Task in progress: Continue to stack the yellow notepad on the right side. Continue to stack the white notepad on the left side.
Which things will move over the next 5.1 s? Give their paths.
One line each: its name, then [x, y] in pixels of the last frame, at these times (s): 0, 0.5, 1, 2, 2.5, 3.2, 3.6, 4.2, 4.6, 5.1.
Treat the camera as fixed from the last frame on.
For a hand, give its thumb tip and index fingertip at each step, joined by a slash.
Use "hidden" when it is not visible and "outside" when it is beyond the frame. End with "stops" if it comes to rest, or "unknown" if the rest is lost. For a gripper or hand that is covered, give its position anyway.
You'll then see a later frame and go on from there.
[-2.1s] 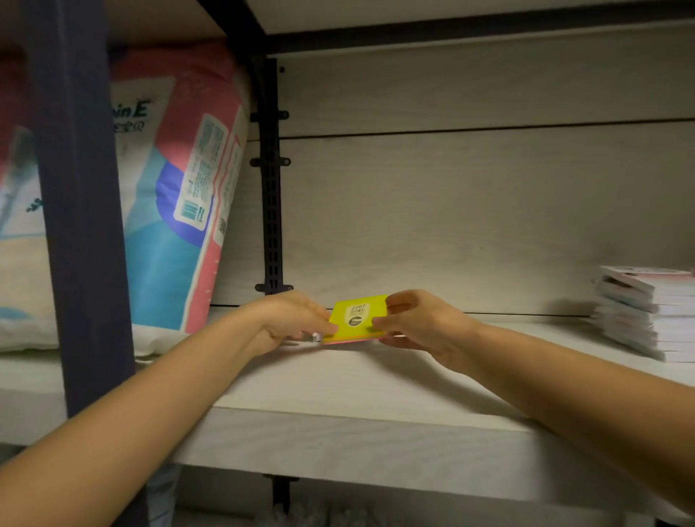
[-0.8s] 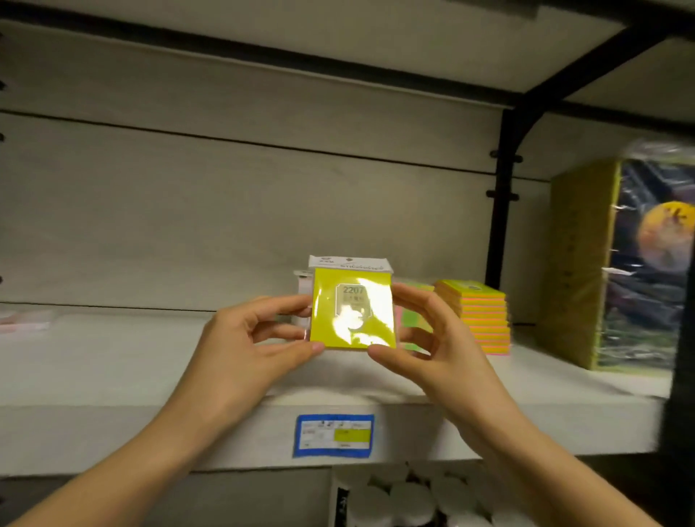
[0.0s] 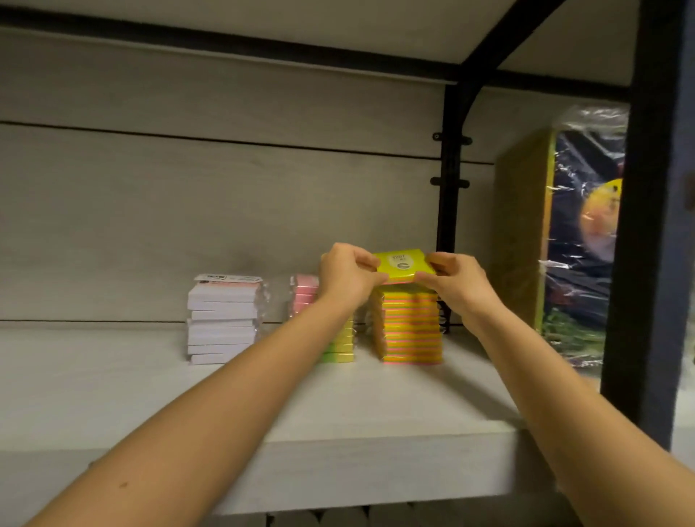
yellow notepad: [403, 265] [404, 283] hidden hidden hidden [403, 283] stops
white notepad: outside outside outside outside outside [136, 286] [213, 266] [220, 284] [230, 285] [228, 283]
left hand: [390, 275]/[379, 263] [388, 278]/[383, 277] [108, 330]/[112, 375] outside outside [104, 318]/[101, 270] [196, 270]/[198, 255] [200, 276]/[208, 279] [198, 270]/[236, 288] [185, 265]/[229, 301]
right hand: [412, 270]/[418, 257] [421, 275]/[431, 264] [156, 347]/[162, 357] outside outside [172, 301]/[188, 283] [229, 271]/[250, 286] [237, 275]/[239, 300] [243, 263]/[248, 290] [258, 268]/[260, 287]

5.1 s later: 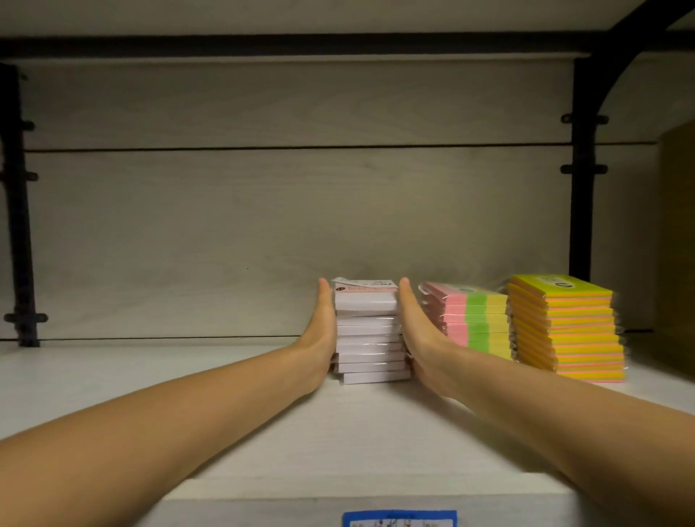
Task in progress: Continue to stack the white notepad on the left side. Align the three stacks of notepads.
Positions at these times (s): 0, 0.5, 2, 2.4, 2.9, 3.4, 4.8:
white notepad: [366, 293] [355, 301] [265, 314] [267, 312] [244, 309] stops
stack of white notepads: [370, 337] [358, 347] [260, 377] [265, 375] [243, 360] stops
stack of pink, green and yellow striped notepads: [469, 321] [469, 321] [469, 321] [469, 321] [469, 321] [469, 321] [391, 370]
left hand: [322, 277]/[369, 313] [314, 280]/[362, 309] [210, 276]/[262, 299] [208, 269]/[251, 290] [184, 270]/[192, 246] [426, 286]/[431, 300] [339, 290]/[404, 340]
right hand: [398, 276]/[392, 297] [379, 285]/[352, 316] [276, 272]/[281, 279] [276, 274]/[272, 289] [360, 277]/[346, 288] [531, 313]/[542, 327] [433, 296]/[410, 399]

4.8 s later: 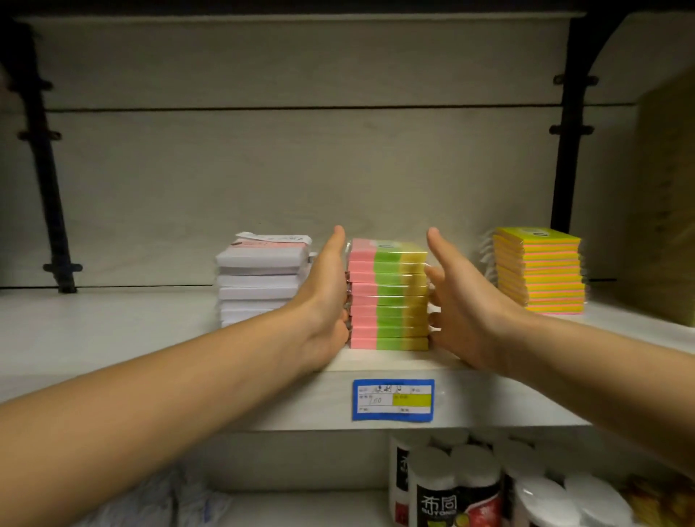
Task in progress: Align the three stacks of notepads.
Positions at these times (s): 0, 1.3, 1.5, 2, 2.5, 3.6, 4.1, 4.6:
yellow notepad: [536, 236] [536, 236] [536, 236] [542, 235] [547, 235] [498, 241] stops
stack of yellow notepads: [538, 273] [538, 273] [538, 273] [541, 273] [546, 273] [498, 291] [500, 295] [503, 297]
left hand: [346, 229]/[399, 273] [535, 213]/[565, 234] [524, 210]/[543, 227] [521, 235]/[552, 254] [525, 228]/[573, 255] [463, 225]/[514, 264] [462, 230]/[513, 269] [459, 219]/[459, 240]
right hand: [423, 232]/[401, 298] [615, 222]/[583, 233] [607, 207]/[603, 229] [558, 236]/[546, 258] [570, 226]/[548, 258] [533, 228]/[499, 268] [543, 228]/[487, 265] [547, 223]/[515, 270]

